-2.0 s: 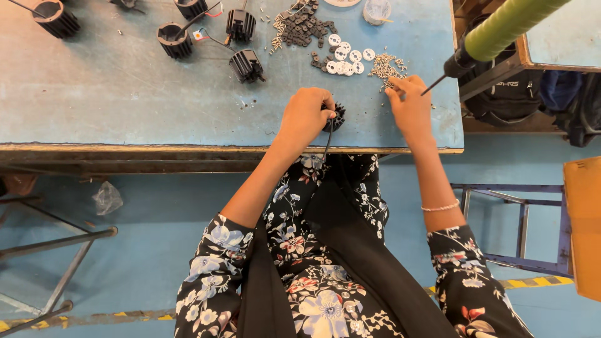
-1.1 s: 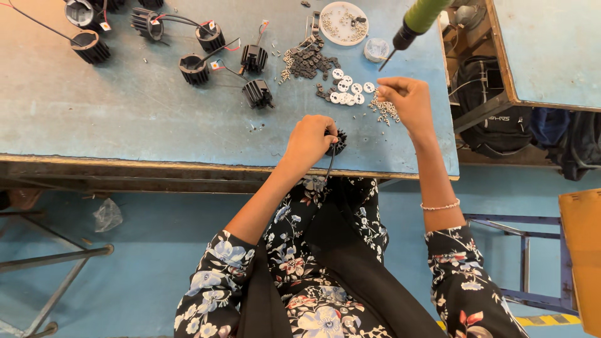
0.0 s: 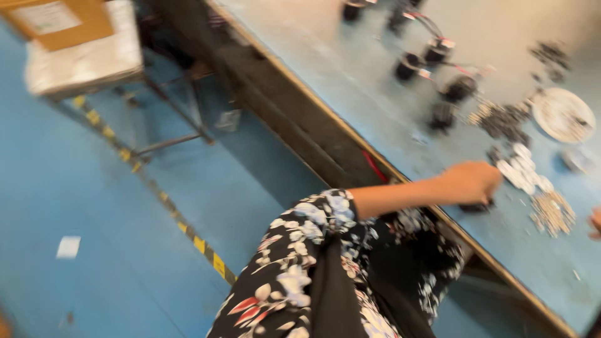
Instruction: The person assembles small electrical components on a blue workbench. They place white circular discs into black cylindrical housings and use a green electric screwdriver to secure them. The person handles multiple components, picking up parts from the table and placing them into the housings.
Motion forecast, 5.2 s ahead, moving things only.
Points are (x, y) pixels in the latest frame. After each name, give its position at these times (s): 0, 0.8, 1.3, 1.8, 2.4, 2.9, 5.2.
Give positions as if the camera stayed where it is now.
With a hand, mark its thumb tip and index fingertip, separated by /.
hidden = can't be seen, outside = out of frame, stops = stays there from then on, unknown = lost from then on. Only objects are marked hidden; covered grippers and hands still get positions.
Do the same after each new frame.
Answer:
black finned cylindrical housing with wire: (476, 202) (483, 194) (487, 194) (483, 192) (483, 193) (486, 185) (483, 187)
left hand: (486, 202)/(484, 191) (484, 192)/(482, 186) (487, 190)/(485, 186) (485, 190)/(482, 186) (488, 191)/(486, 185) (487, 182)/(487, 177) (487, 185)/(484, 178)
right hand: (579, 206)/(582, 205) (584, 228)/(588, 217) outside outside outside outside unknown

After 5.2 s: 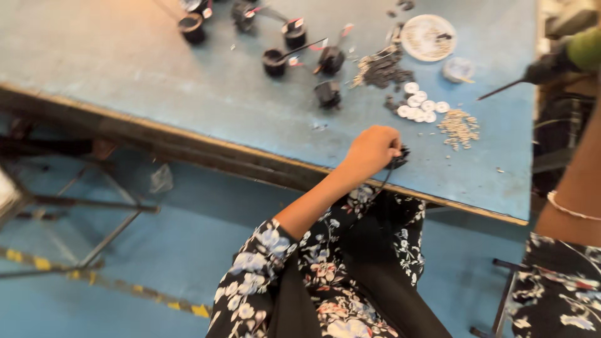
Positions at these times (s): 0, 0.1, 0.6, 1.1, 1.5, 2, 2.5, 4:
green electric screwdriver: hidden (589, 57) (548, 109) (510, 95) (502, 112) (494, 108) (508, 84) (519, 64)

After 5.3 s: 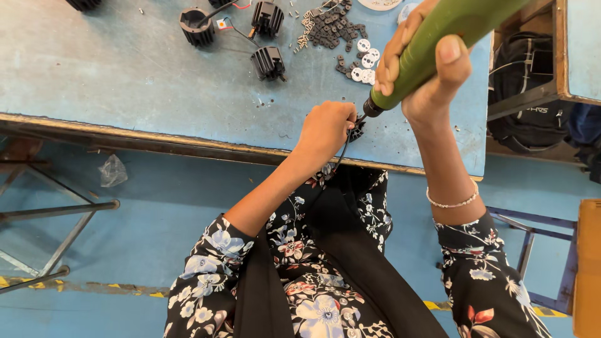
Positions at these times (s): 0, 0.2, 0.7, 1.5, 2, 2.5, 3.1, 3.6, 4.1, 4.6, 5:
green electric screwdriver: (427, 45) (428, 42) (501, 43) outside outside outside outside outside (520, 64) (469, 61) (467, 65)
black finned cylindrical housing with wire: (354, 128) (353, 126) (356, 123) (347, 113) (347, 113) (347, 113) (347, 113) (347, 113) (348, 124) (352, 128) (353, 126)
left hand: (351, 121)/(349, 121) (350, 120)/(349, 119) (356, 117)/(354, 115) (408, 73)/(412, 70) (402, 107)/(400, 107) (406, 167)/(402, 160) (407, 161)/(401, 154) (404, 161)/(391, 151) (342, 144)/(344, 112) (343, 140)/(347, 125) (342, 139)/(347, 123)
right hand: (452, 44)/(410, 42) (451, 37)/(407, 39) (588, 39)/(479, 34) outside/(595, 71) outside outside outside outside/(596, 96) outside/(510, 46) (535, 68)/(463, 48) (547, 65)/(466, 51)

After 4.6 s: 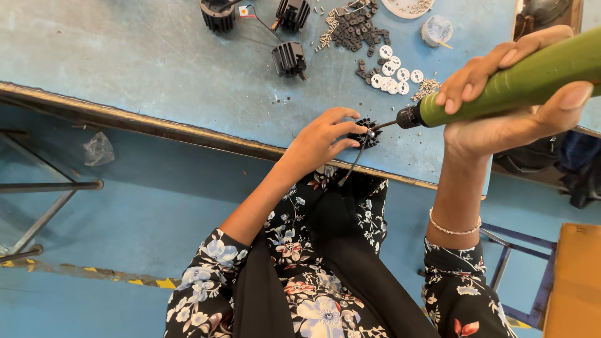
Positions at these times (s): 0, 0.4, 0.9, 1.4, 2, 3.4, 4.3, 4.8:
green electric screwdriver: (512, 84) (503, 87) (493, 85) (483, 78) (477, 75) (483, 63) (522, 77) (527, 97)
left hand: (357, 145)/(363, 131) (356, 144)/(363, 128) (356, 146)/(362, 120) (364, 152)/(375, 113) (363, 149)/(374, 113) (359, 145)/(375, 112) (370, 150)/(368, 117) (371, 155)/(366, 118)
right hand: (584, 101)/(505, 71) (586, 98)/(502, 74) (570, 93)/(494, 68) (553, 83)/(478, 64) (526, 89)/(456, 62) (516, 81)/(450, 64) outside/(559, 53) (599, 70)/(573, 102)

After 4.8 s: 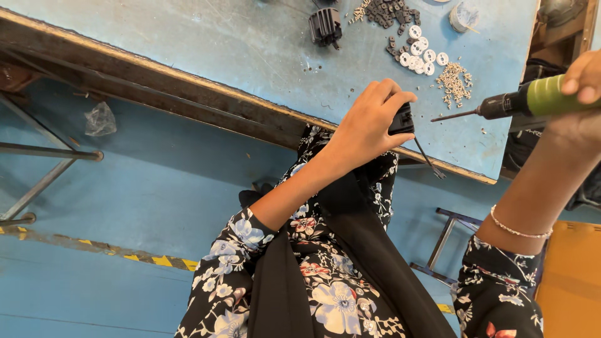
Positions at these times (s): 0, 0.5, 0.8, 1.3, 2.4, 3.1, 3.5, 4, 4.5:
green electric screwdriver: (554, 96) (556, 82) (560, 74) (532, 47) (525, 41) (518, 42) (537, 41) (532, 41) (528, 40)
black finned cylindrical housing with wire: (399, 119) (383, 107) stops
left hand: (411, 137)/(413, 98) (383, 122)/(385, 98) (379, 123)/(382, 101) (377, 122)/(380, 100) (377, 120)/(384, 100) stops
right hand: outside/(598, 103) outside/(579, 69) outside/(572, 45) outside/(527, 30) (590, 51)/(514, 26) (589, 50)/(504, 27) outside/(532, 24) outside/(524, 24) outside/(521, 23)

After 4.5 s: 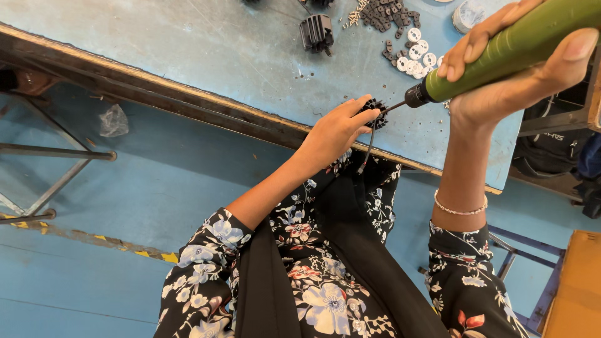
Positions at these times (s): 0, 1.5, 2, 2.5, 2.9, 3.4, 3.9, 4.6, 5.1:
green electric screwdriver: (507, 52) (569, 86) (569, 102) (561, 91) (548, 86) (537, 86) (540, 87) (537, 89) (534, 86)
black finned cylindrical housing with wire: (373, 115) (368, 114) (385, 124) (383, 129) stops
left hand: (368, 130)/(375, 112) (363, 133)/(388, 77) (377, 139)/(390, 115) (388, 127)/(386, 114) (388, 128)/(381, 111) (388, 130)/(378, 111) (389, 131)/(380, 109) (391, 130)/(386, 118) (393, 149)/(393, 118)
right hand: (586, 58)/(502, 33) outside outside/(584, 79) outside/(558, 77) outside/(536, 73) outside/(514, 80) outside/(523, 76) (564, 98)/(521, 83) (559, 105)/(516, 78)

